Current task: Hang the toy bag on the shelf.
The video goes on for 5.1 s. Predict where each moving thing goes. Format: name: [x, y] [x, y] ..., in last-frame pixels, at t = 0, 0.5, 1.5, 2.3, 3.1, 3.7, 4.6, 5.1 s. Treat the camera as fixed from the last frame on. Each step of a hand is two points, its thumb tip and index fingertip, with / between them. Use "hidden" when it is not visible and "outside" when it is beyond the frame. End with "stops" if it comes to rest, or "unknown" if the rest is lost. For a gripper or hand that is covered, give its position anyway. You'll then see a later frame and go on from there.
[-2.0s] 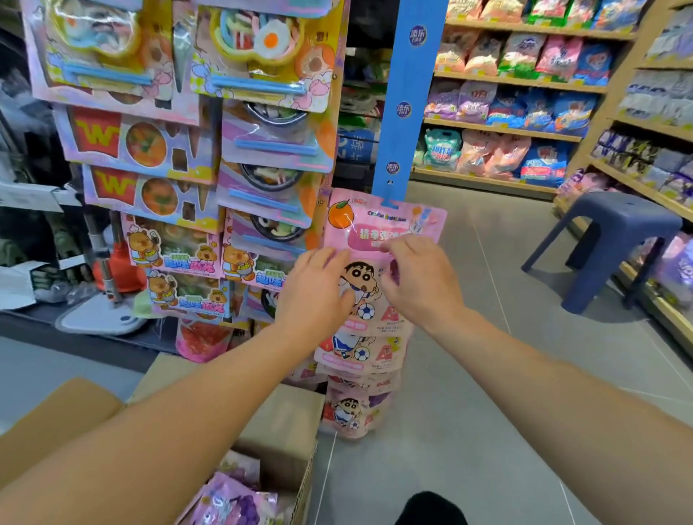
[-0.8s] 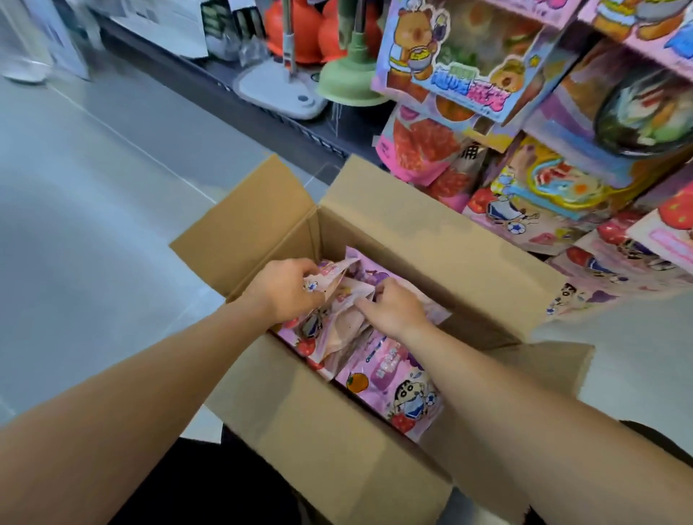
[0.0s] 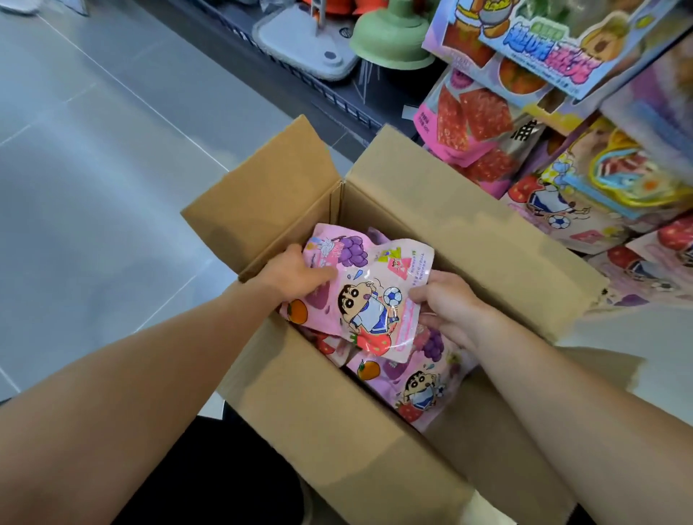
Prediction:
pink cartoon toy bag: [361, 293] [408, 285] outside hidden hidden hidden hidden hidden
left hand: [337, 269]/[309, 264] [360, 277]/[361, 273] outside unknown
right hand: [412, 299]/[397, 279] [463, 288]/[456, 285] outside unknown

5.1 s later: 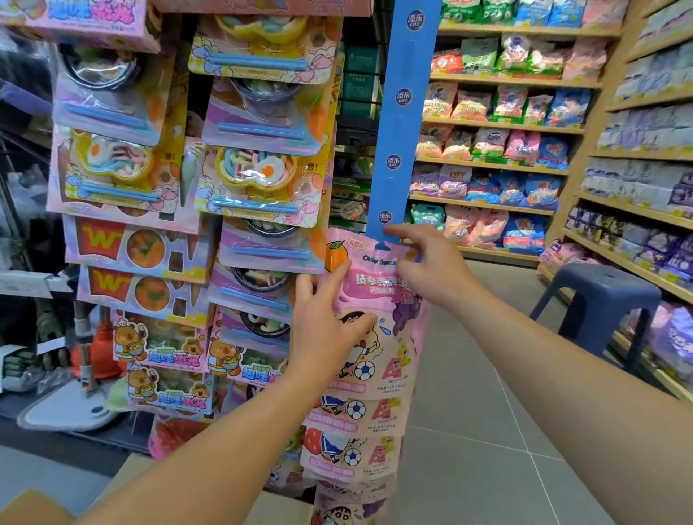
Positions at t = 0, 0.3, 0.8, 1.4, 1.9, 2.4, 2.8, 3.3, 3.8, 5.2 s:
pink cartoon toy bag: [370, 314] [369, 312] [367, 308] [385, 311] [375, 320] [369, 329] [387, 306] [376, 310] [372, 315] [370, 319]
left hand: [372, 312]/[343, 255] [372, 311]/[342, 254] [366, 301]/[336, 248] [381, 290]/[348, 240] [373, 309]/[346, 256] [367, 323]/[347, 265] [383, 290]/[347, 240] [373, 296]/[342, 238] [368, 302]/[343, 244] [365, 311]/[344, 259]
right hand: [403, 260]/[383, 226] [395, 250]/[382, 235] [403, 253]/[382, 230] [412, 245]/[396, 229] [407, 256]/[406, 250] [401, 261]/[383, 255] [402, 224]/[403, 214] [393, 248]/[382, 220] [390, 254]/[383, 236] [396, 270]/[416, 240]

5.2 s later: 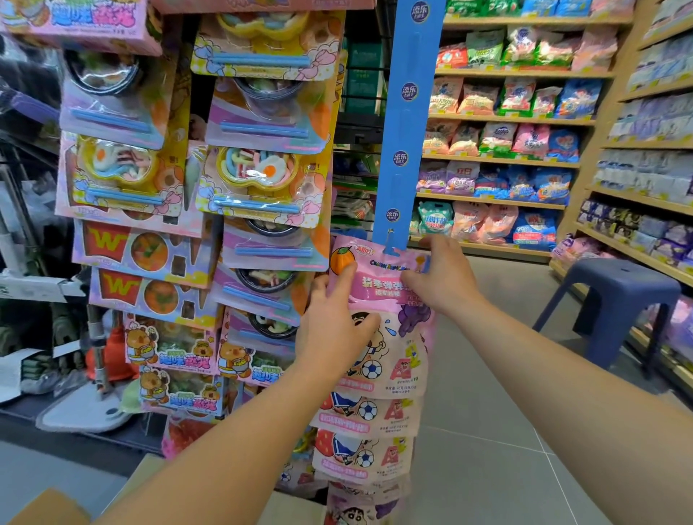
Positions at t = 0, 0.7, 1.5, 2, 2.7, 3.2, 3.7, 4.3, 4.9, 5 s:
pink cartoon toy bag: [379, 318] [380, 319] [375, 370] stops
pink cartoon toy bag: hidden hidden outside outside outside outside outside [170, 500] [315, 375] [346, 359]
left hand: [374, 310]/[351, 258] [377, 328]/[350, 274] [221, 466]/[224, 435] outside outside outside outside [153, 432]/[157, 419] [289, 281]/[275, 283] [315, 268]/[308, 266]
right hand: [404, 268]/[424, 238] [406, 277]/[423, 238] [248, 470]/[253, 434] outside outside outside outside [221, 421]/[214, 425] [361, 274]/[362, 278] [389, 259]/[393, 254]

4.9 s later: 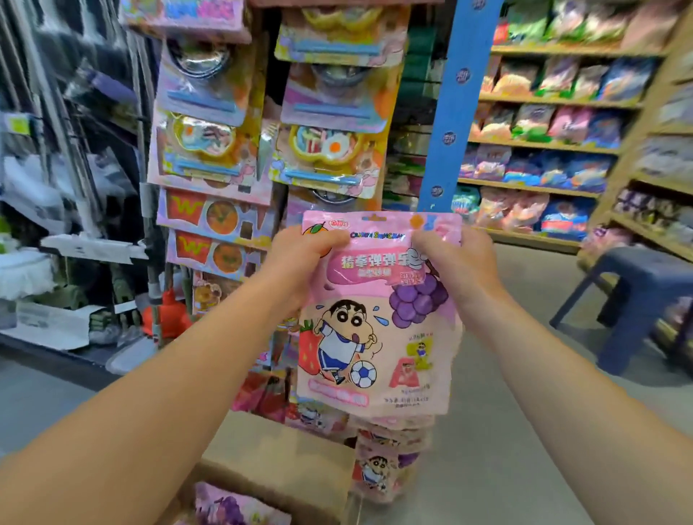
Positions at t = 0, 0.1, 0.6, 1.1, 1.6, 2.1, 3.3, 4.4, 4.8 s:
pink cartoon toy bag: [379, 314] [405, 303] [454, 278] [455, 243] [437, 247] [438, 238] [438, 241] [440, 226] [443, 215]
left hand: [351, 241]/[341, 242] [374, 231]/[369, 229] [425, 243]/[392, 203] [447, 244]/[416, 175] [426, 251]/[393, 187] [422, 248]/[392, 186] [434, 239]/[397, 182] [433, 235]/[404, 168] [435, 220]/[404, 158]
right hand: [415, 237]/[415, 241] [440, 225]/[444, 220] [486, 201]/[511, 197] [488, 172]/[509, 146] [450, 197]/[446, 138] [458, 193]/[445, 150] [471, 178]/[463, 178] [468, 166]/[448, 154] [472, 158]/[446, 139]

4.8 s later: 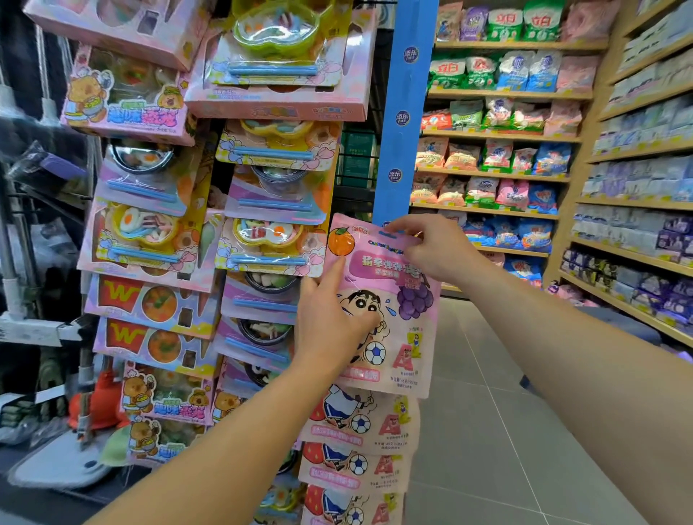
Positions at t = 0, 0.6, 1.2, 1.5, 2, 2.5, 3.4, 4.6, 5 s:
pink cartoon toy bag: [381, 306] [385, 303] [376, 333] [373, 357] [376, 322] [384, 313] [384, 309] [381, 313] [387, 313]
left hand: [376, 309]/[343, 248] [380, 303]/[347, 249] [375, 327]/[342, 271] [371, 352]/[344, 291] [369, 332]/[334, 268] [376, 316]/[335, 256] [378, 309]/[343, 251] [374, 314]/[341, 254] [379, 313]/[347, 256]
right hand: [410, 246]/[385, 228] [405, 254]/[387, 221] [407, 272]/[405, 258] [402, 283]/[402, 264] [401, 262]/[398, 219] [408, 250]/[391, 224] [407, 251]/[393, 232] [407, 245]/[390, 237] [408, 237]/[398, 245]

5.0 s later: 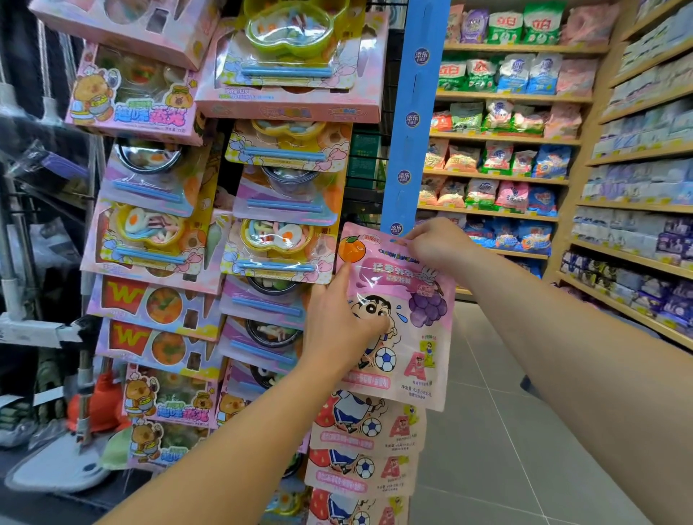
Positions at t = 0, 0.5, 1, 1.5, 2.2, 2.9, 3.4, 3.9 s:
pink cartoon toy bag: [394, 316] [393, 316] [393, 313] [390, 329] [401, 306] [388, 348] [393, 362] [392, 354]
left hand: [387, 316]/[354, 259] [390, 312]/[351, 259] [387, 306]/[355, 264] [387, 323]/[353, 274] [393, 301]/[353, 250] [370, 349]/[352, 295] [389, 279]/[396, 276] [394, 264]/[397, 269]
right hand: [415, 240]/[404, 247] [403, 237]/[403, 238] [398, 234]/[419, 238] [417, 254]/[417, 253] [423, 222]/[424, 221] [422, 269]/[415, 275] [426, 276]/[419, 281] [421, 266]/[418, 272]

